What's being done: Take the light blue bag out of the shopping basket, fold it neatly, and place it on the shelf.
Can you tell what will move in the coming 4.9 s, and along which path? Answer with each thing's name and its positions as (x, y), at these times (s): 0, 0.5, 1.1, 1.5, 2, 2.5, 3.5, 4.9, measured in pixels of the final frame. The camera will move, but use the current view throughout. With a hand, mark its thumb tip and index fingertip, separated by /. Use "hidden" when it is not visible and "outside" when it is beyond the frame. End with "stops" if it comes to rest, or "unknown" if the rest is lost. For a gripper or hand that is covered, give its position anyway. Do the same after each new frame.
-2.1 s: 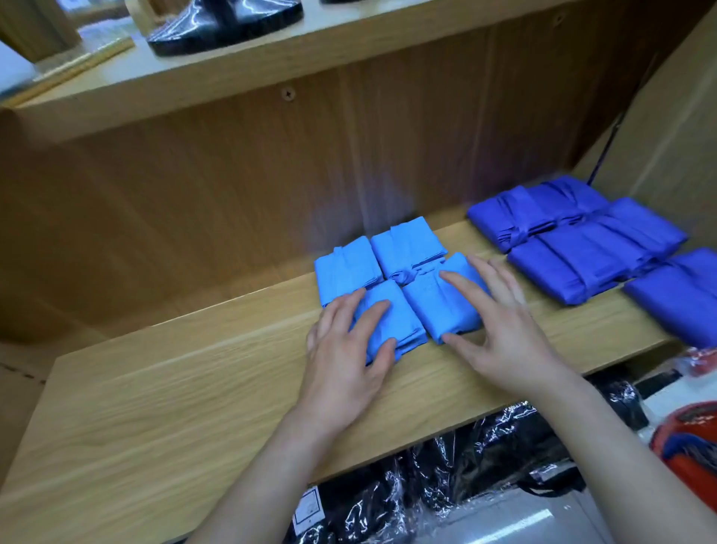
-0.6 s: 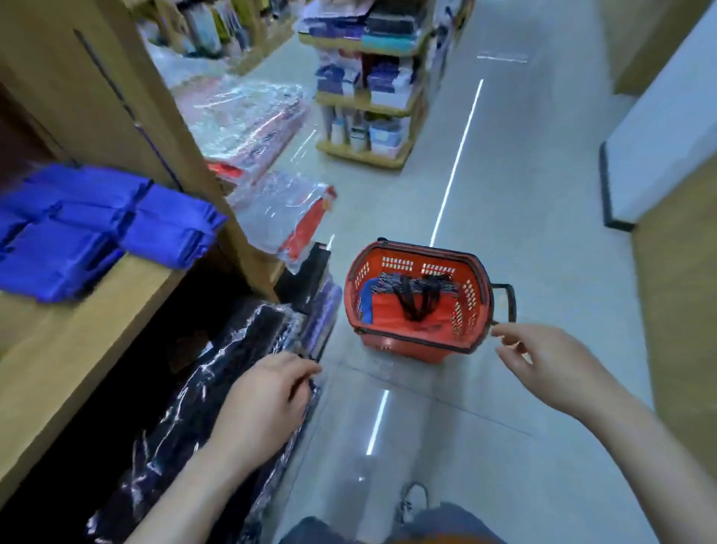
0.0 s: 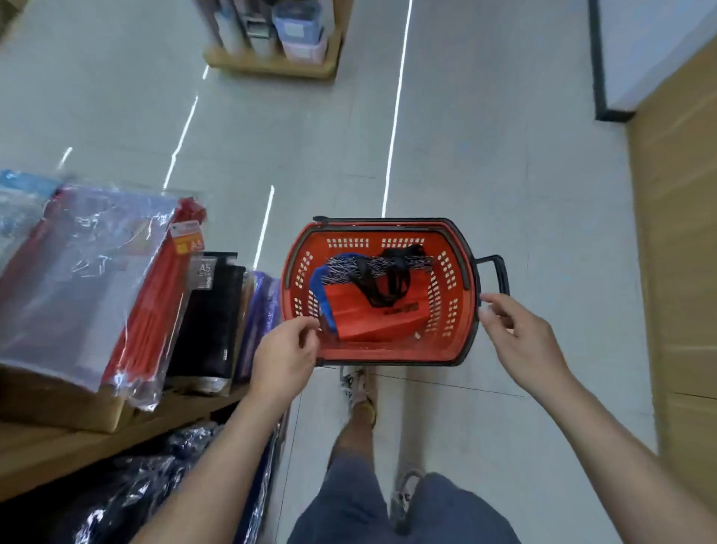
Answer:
light blue fabric tote bag: (323, 289) (323, 289) (352, 277) (344, 213) (369, 154) (383, 228) hidden hidden
left hand: (311, 327)/(319, 322) (327, 286)/(326, 270) (328, 258)/(329, 261) (327, 200)/(317, 222) (367, 154)/(367, 140) (455, 364)/(333, 307) unknown
right hand: (481, 308)/(474, 298) (383, 271)/(383, 246) (400, 286)/(399, 276) (390, 231)/(419, 211) (434, 179)/(424, 127) (412, 263)/(388, 192) unknown

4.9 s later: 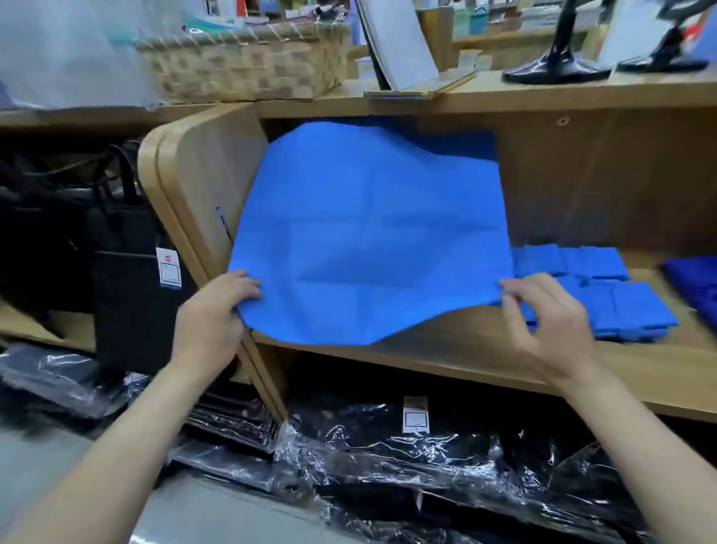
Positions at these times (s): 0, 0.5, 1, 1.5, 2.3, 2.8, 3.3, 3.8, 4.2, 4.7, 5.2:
light blue fabric tote bag: (370, 230) (392, 293) (379, 297) (379, 290) (392, 298) (384, 306) (371, 306) (368, 317) (373, 319) (375, 324) (380, 318)
left hand: (225, 315)/(251, 294) (270, 351)/(304, 317) (264, 337)/(283, 325) (288, 322)/(267, 332) (318, 350)/(324, 318) (279, 351)/(310, 328) (275, 332)/(273, 332) (282, 317)/(264, 338) (290, 324)/(275, 309) (258, 366)/(302, 329) (262, 339)/(293, 318)
right hand: (518, 289)/(505, 289) (453, 349)/(440, 323) (477, 429)/(450, 364) (478, 337)/(477, 343) (494, 353)/(479, 320) (482, 387)/(454, 338) (477, 355)/(473, 354) (478, 315)/(494, 336) (479, 321)/(500, 309) (466, 342)/(470, 331) (494, 373)/(463, 332)

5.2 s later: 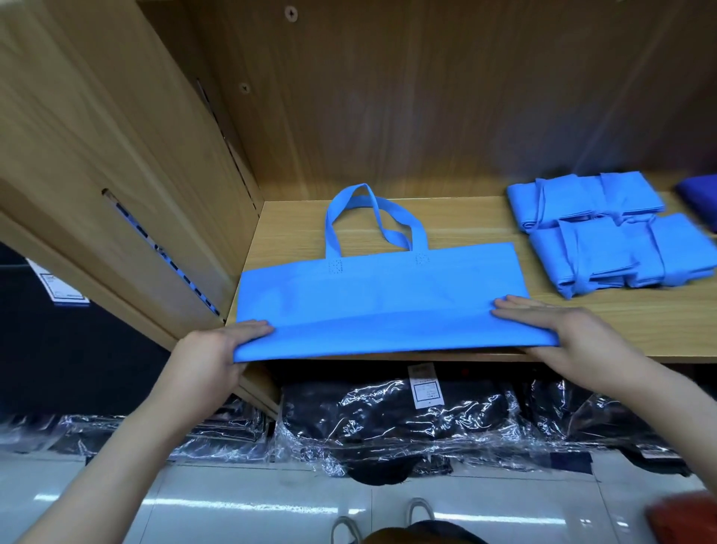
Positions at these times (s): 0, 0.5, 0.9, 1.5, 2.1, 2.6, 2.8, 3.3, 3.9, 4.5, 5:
light blue fabric tote bag: (387, 305) (383, 300) (390, 308) (386, 312) (370, 293) (386, 310) (390, 283) (386, 286) (386, 297) (397, 290) (391, 277)
left hand: (232, 360)/(269, 323) (248, 321)/(246, 335) (251, 308)/(241, 325) (337, 344)/(333, 310) (319, 374)/(336, 305) (298, 362)/(339, 306) (365, 323)/(374, 304) (377, 318)/(357, 312) (370, 385)/(387, 317) (393, 343)/(392, 313) (392, 273)/(360, 265)
right hand: (529, 348)/(491, 307) (511, 315)/(514, 309) (507, 287)/(537, 292) (496, 297)/(528, 262) (416, 297)/(392, 235) (403, 332)/(383, 308) (401, 311)/(411, 335) (399, 310)/(407, 269) (399, 285)/(417, 247) (391, 258)/(402, 246) (389, 231)/(397, 251)

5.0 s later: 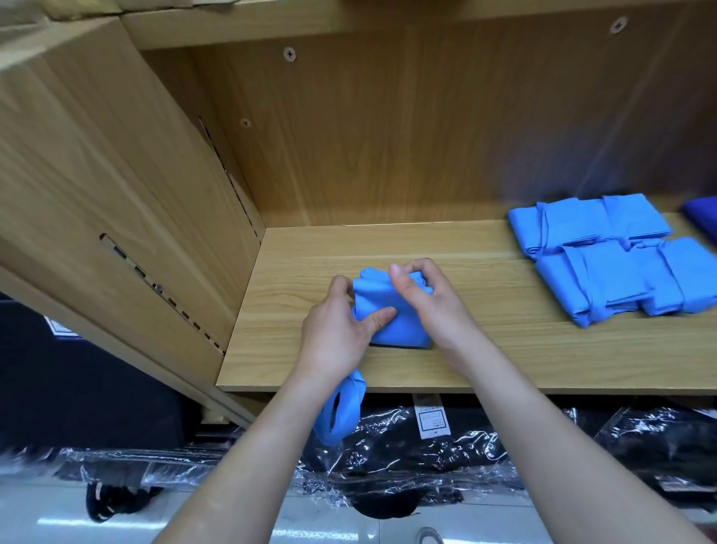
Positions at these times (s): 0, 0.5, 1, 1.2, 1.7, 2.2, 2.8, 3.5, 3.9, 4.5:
light blue fabric tote bag: (392, 308) (399, 329) (413, 362) (405, 355) (390, 335) (410, 297) (423, 330) (399, 353) (437, 347) (391, 381)
left hand: (393, 304)/(361, 296) (421, 332)/(399, 299) (424, 349)/(426, 311) (415, 331)/(408, 306) (370, 343)/(361, 280) (281, 328)/(292, 319) (260, 303)/(265, 274) (366, 359)/(364, 285) (265, 398)/(270, 415) (287, 358)/(318, 266)
right hand: (389, 263)/(398, 282) (435, 259)/(417, 273) (444, 298)/(434, 284) (442, 302)/(426, 278) (386, 337)/(396, 309) (425, 311)/(440, 297) (420, 339)/(441, 312) (377, 334)/(396, 314) (439, 327)/(427, 302) (400, 353)/(390, 342)

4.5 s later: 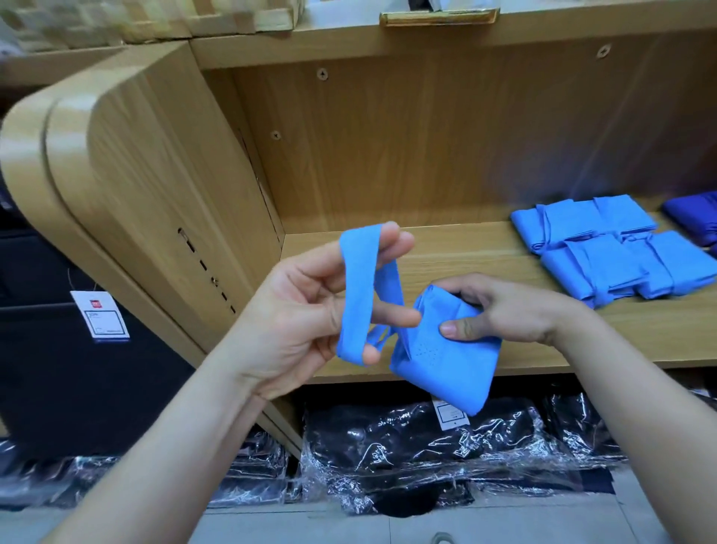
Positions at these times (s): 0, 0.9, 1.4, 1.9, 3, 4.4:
light blue fabric tote bag: (446, 348) (416, 339) (403, 344) (437, 337) (438, 339) (435, 330)
left hand: (377, 318)/(401, 240) (406, 357)/(396, 306) (391, 343)/(378, 298) (320, 331)/(327, 323) (374, 343)/(394, 309) (370, 394)/(374, 422)
right hand: (440, 332)/(426, 325) (408, 326)/(392, 309) (391, 341)/(388, 320) (423, 323)/(424, 320) (423, 325)/(418, 321) (422, 316)/(414, 308)

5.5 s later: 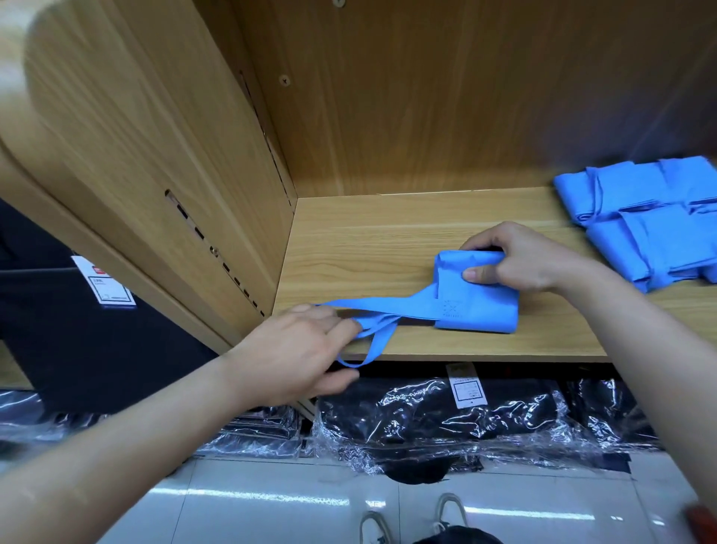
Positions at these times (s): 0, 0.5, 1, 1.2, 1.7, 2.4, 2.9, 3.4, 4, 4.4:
light blue fabric tote bag: (473, 292) (460, 299) (456, 292) (450, 292) (390, 293) (396, 309) (419, 296) (438, 300) (404, 286) (385, 297)
right hand: (461, 272)/(453, 263) (443, 283)/(439, 278) (444, 278)/(431, 258) (440, 280)/(430, 253) (433, 290)/(403, 284) (414, 314)/(383, 270) (434, 299)/(407, 277) (421, 289)/(438, 265) (394, 285)/(399, 255) (378, 344)/(368, 263)

